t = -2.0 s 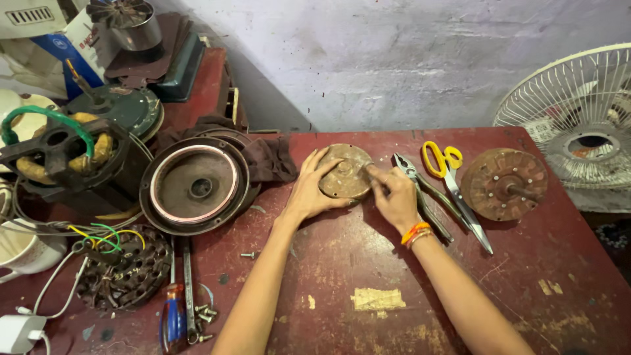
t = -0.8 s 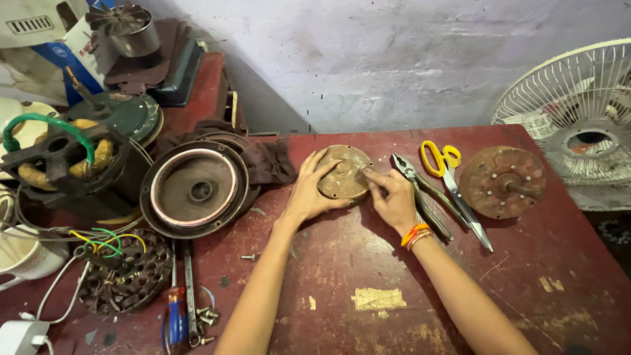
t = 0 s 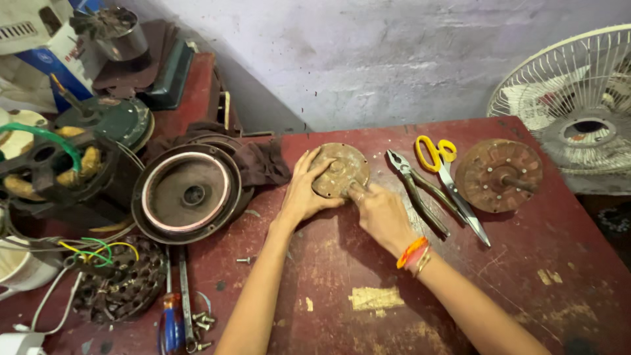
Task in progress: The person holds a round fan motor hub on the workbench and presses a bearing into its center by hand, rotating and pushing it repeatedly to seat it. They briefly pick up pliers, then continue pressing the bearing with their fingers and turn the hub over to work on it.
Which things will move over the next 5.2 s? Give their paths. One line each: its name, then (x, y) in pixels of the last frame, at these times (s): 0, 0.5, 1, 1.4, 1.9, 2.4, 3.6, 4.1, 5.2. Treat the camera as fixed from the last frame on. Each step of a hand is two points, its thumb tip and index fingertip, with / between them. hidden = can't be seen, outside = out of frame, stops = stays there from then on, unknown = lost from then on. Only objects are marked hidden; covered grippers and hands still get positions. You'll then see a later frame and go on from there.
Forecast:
small folded piece of sandpaper: (349, 189) (360, 162) (358, 156) (354, 152) (349, 150) (347, 150) (352, 178) (339, 188) (364, 164)
right hand: (366, 198)/(350, 183) (365, 176)/(357, 165) (363, 165)/(358, 159) (363, 161)/(360, 158) (353, 151)/(350, 144) (354, 157)/(349, 151) (366, 190)/(354, 176) (360, 198)/(348, 185) (372, 182)/(364, 167)

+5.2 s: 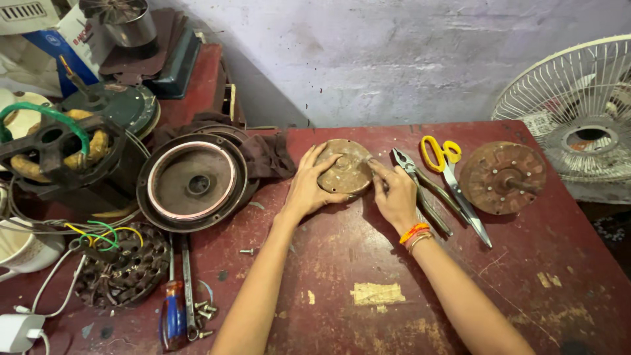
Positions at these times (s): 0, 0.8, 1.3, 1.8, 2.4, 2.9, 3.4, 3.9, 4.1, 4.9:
round tan metal motor cover: (343, 167) (344, 167) (343, 168) (344, 168) (344, 167) (344, 167) (336, 153) (341, 156) (355, 179) (357, 178)
small folded piece of sandpaper: (367, 162) (342, 184) (366, 164) (347, 180) (342, 186) (379, 157) (369, 177) (376, 149) (352, 165) (351, 164)
left hand: (345, 199)/(339, 156) (344, 201)/(339, 156) (345, 200)/(338, 156) (346, 202)/(339, 156) (342, 203)/(339, 156) (344, 203)/(339, 157) (337, 178)/(319, 134) (350, 184)/(316, 133) (352, 211)/(342, 154) (346, 212)/(343, 154)
right hand: (374, 180)/(367, 165) (360, 195)/(347, 181) (375, 182)/(367, 166) (364, 189)/(353, 177) (362, 196)/(348, 183) (383, 172)/(377, 153) (381, 188)/(374, 172) (387, 177)/(377, 156) (371, 187)/(360, 167) (354, 188)/(342, 169)

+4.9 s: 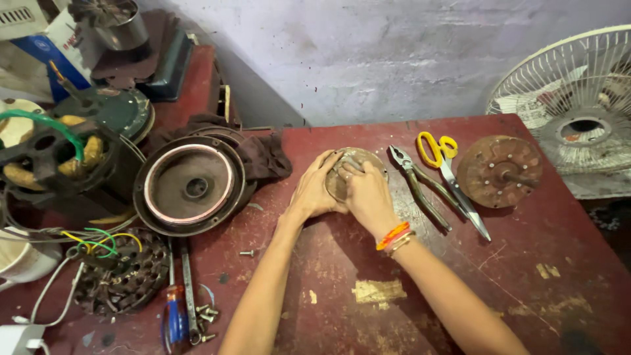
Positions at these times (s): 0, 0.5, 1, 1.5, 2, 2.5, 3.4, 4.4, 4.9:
small folded piece of sandpaper: (348, 162) (348, 167) (349, 168) (352, 170) (359, 170) (348, 166) (350, 172) (363, 168) (354, 157)
right hand: (352, 186)/(339, 168) (361, 181)/(343, 165) (361, 177)/(344, 163) (365, 174)/(350, 160) (371, 182)/(356, 169) (362, 177)/(347, 165) (365, 180)/(351, 170) (368, 183)/(360, 169) (360, 178)/(353, 162)

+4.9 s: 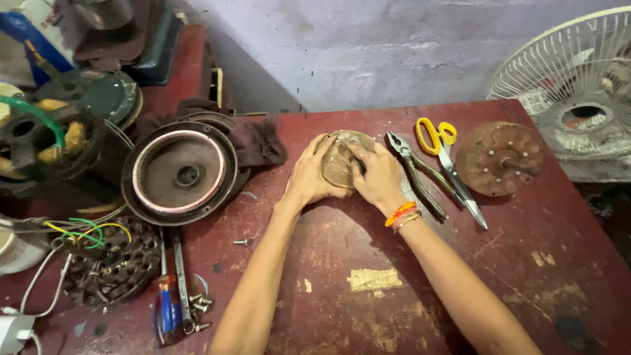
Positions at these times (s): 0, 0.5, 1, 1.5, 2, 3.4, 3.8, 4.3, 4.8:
small folded piece of sandpaper: (351, 144) (357, 152) (358, 149) (361, 155) (354, 146) (364, 152) (360, 146) (349, 148) (343, 153)
right hand: (356, 165)/(350, 149) (358, 164)/(357, 150) (359, 165)/(357, 154) (357, 167)/(357, 154) (368, 160)/(361, 125) (369, 163)/(366, 158) (371, 159)/(360, 144) (358, 156)/(344, 146) (349, 182)/(336, 158)

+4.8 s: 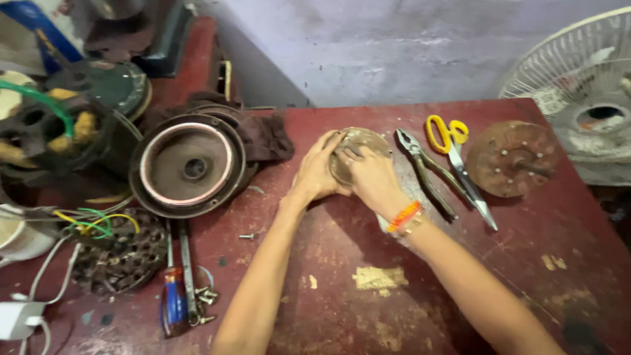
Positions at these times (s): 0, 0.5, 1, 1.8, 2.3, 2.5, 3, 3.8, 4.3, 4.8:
small folded piece of sandpaper: (350, 150) (356, 156) (355, 155) (351, 150) (354, 159) (351, 149) (353, 159) (354, 141) (370, 145) (376, 154)
left hand: (349, 193)/(342, 132) (352, 191)/(343, 131) (353, 190)/(342, 132) (352, 187)/(341, 132) (351, 180)/(344, 130) (350, 184)/(342, 132) (346, 177)/(344, 132) (354, 192)/(345, 131) stops
right hand: (356, 178)/(343, 155) (336, 184)/(343, 159) (341, 185)/(346, 162) (336, 182)/(345, 162) (341, 181)/(347, 172) (337, 184)/(346, 164) (343, 181)/(345, 173) (360, 152)/(354, 141) (380, 159)/(381, 125) (383, 170)/(374, 149)

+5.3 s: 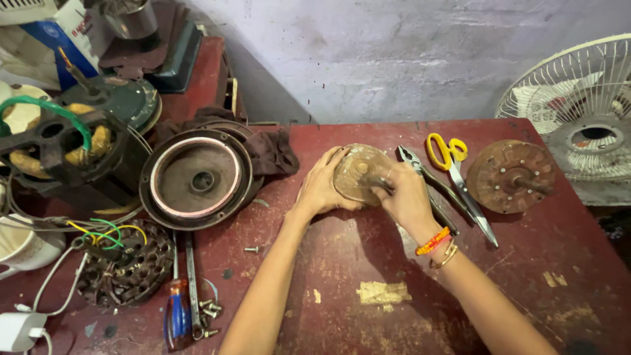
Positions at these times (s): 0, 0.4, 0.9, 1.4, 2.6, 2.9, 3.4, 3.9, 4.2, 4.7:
small folded piece of sandpaper: (377, 181) (375, 178) (377, 176) (379, 177) (360, 168) (362, 167) (367, 168) (373, 171) (371, 170) (362, 165)
right hand: (376, 190)/(371, 177) (379, 184)/(377, 175) (375, 183)/(366, 176) (382, 183)/(373, 174) (366, 169)/(354, 162) (367, 171)/(357, 165) (366, 169)/(358, 163) (375, 176)/(361, 174) (373, 174)/(361, 172) (364, 168)/(356, 161)

